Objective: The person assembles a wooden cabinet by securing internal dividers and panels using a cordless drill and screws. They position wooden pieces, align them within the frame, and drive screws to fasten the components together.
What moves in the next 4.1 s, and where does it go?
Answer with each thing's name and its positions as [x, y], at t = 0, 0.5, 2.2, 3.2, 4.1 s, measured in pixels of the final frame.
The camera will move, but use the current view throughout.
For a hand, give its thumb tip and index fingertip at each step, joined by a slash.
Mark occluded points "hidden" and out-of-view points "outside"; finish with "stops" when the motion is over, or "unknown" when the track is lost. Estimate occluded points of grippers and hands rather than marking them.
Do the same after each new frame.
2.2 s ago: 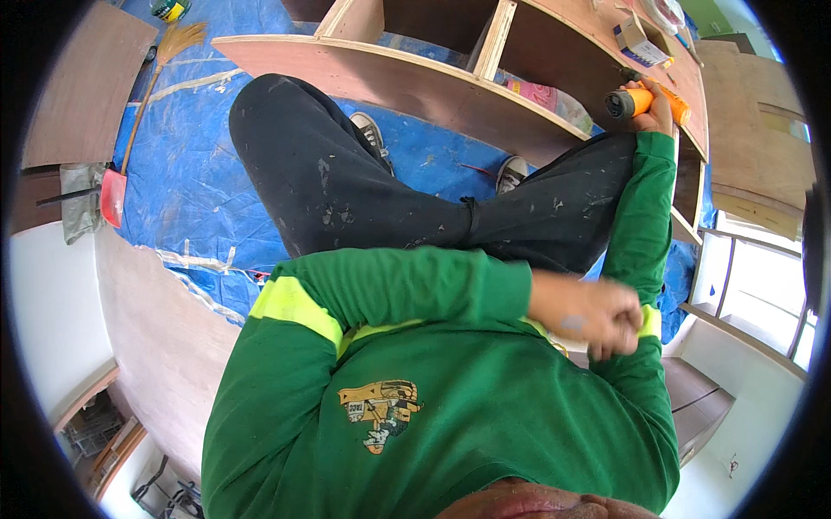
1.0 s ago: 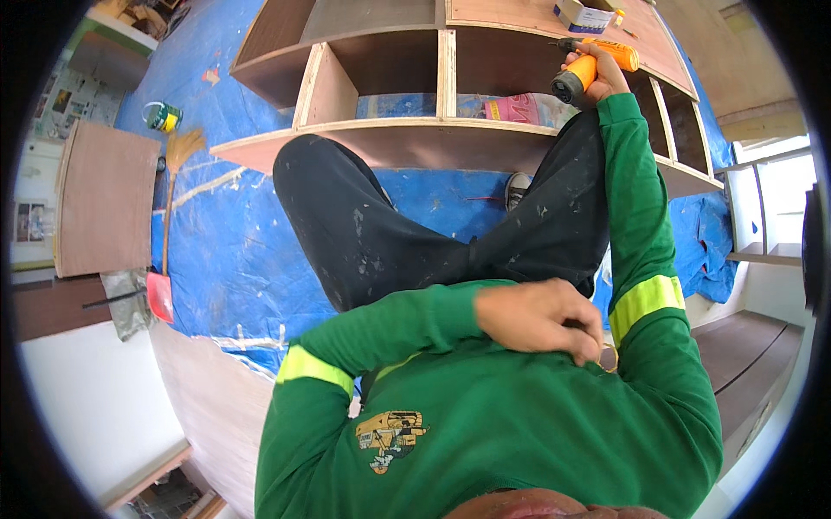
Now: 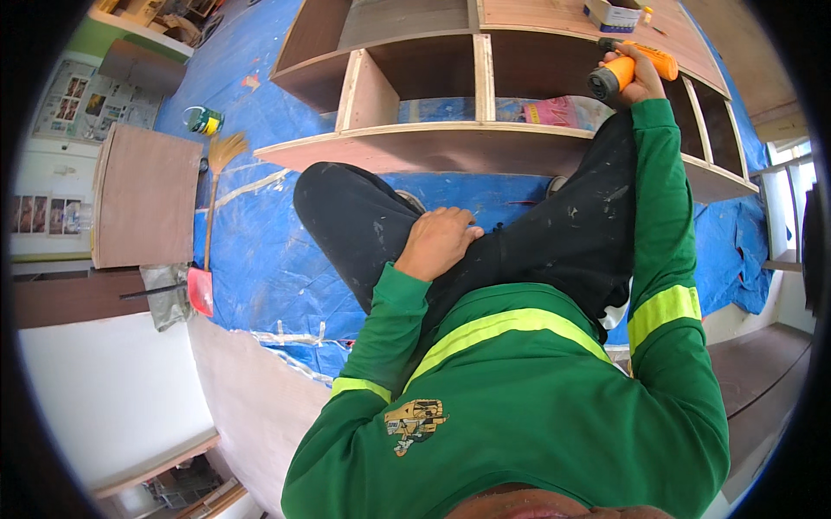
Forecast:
orange cordless drill: [636, 65] [636, 65] [633, 67] [532, 112] [514, 13]
left hand: [478, 231]/[468, 224] [478, 230]/[468, 223] [477, 235]/[470, 223] [517, 64]/[513, 72] [508, 104]/[472, 77]
right hand: [614, 42]/[613, 45] [615, 43]/[612, 47] [612, 46]/[611, 48] [542, 115]/[532, 87] [535, 35]/[533, 13]

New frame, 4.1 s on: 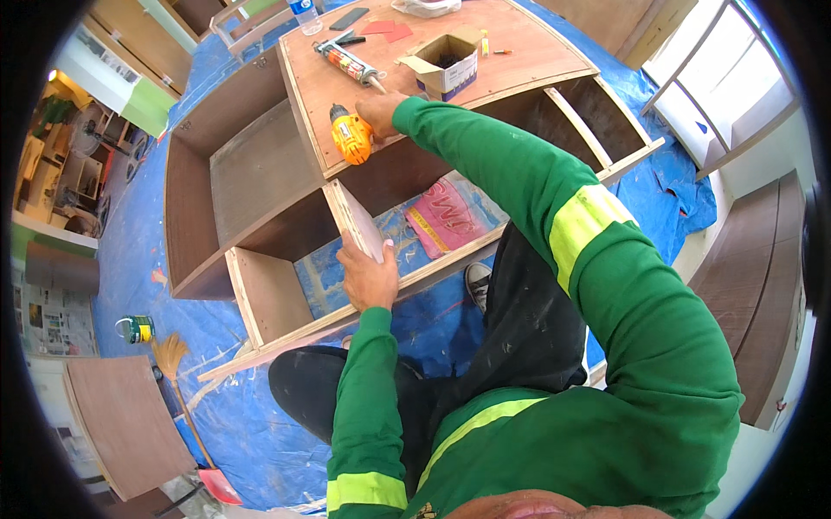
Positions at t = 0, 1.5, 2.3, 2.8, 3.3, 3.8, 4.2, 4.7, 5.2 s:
orange cordless drill: [352, 135] [367, 126] stops
clear plastic bit case: [484, 42] hidden [505, 46] [433, 155] [366, 265] [385, 266] [359, 269] [357, 273] [366, 273]
yellow bit case cap: [484, 48] hidden hidden [456, 150] [396, 265] [400, 245] [380, 248] [379, 255] [386, 258]
small drill bit with orange collar: [501, 52] hidden hidden hidden hidden [440, 227] [417, 231] [399, 246] [408, 248]
left hand: [389, 243]/[343, 232] [387, 262]/[342, 243] [392, 255]/[349, 235] [377, 225]/[346, 208] [368, 250]/[375, 234] [401, 246]/[410, 243] [372, 248]/[387, 230] [368, 256]/[384, 238] [390, 254]/[392, 245]
right hand: [383, 144]/[371, 119] [490, 33]/[495, 30] [504, 40]/[513, 51] [436, 144]/[440, 152] [395, 274]/[379, 248] [405, 255]/[403, 232] [406, 257]/[388, 227] [407, 258]/[400, 245] [410, 260]/[412, 247]

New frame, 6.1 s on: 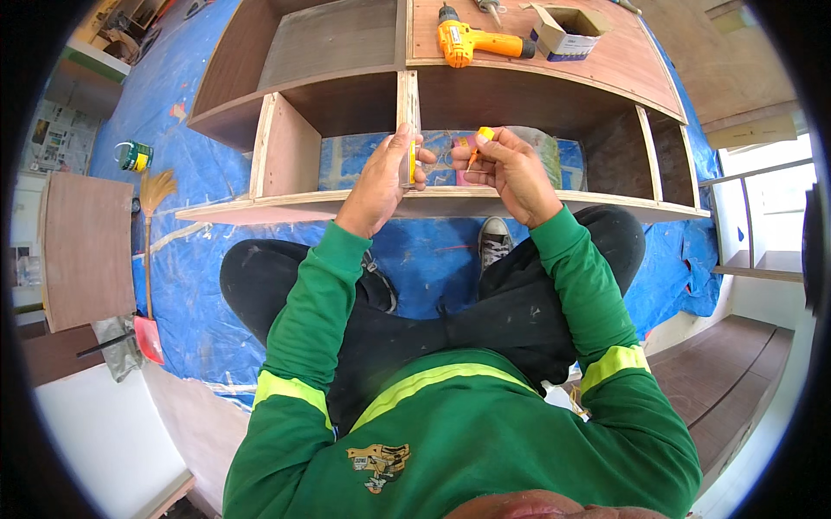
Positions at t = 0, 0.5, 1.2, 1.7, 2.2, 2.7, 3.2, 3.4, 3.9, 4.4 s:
clear plastic bit case: [409, 158] [443, 164] [442, 164] [441, 164] [438, 177] [503, 118] [538, 94] [605, 84] [644, 135] [590, 107]
yellow bit case cap: [484, 135] [491, 124] [478, 132] [463, 151] [455, 170] [530, 126] [545, 117] [599, 104] [625, 133] [572, 129]
small drill bit with orange collar: [471, 158] [475, 138] [457, 147] hidden hidden hidden hidden hidden hidden hidden
left hand: [404, 128]/[425, 139] [454, 170]/[456, 155] [453, 172]/[453, 155] [456, 172]/[453, 152] [449, 179]/[439, 160] [427, 182]/[411, 142] [420, 215]/[412, 176] [417, 214]/[411, 175] [419, 208]/[409, 176] [419, 217]/[412, 176]
right hand: [479, 135]/[472, 138] [488, 126]/[484, 125] [471, 142]/[471, 129] [469, 149]/[462, 147] [462, 162]/[459, 168] [521, 124]/[521, 126] [554, 110]/[546, 104] [601, 104]/[595, 94] [637, 123]/[631, 119] [577, 106]/[567, 106]

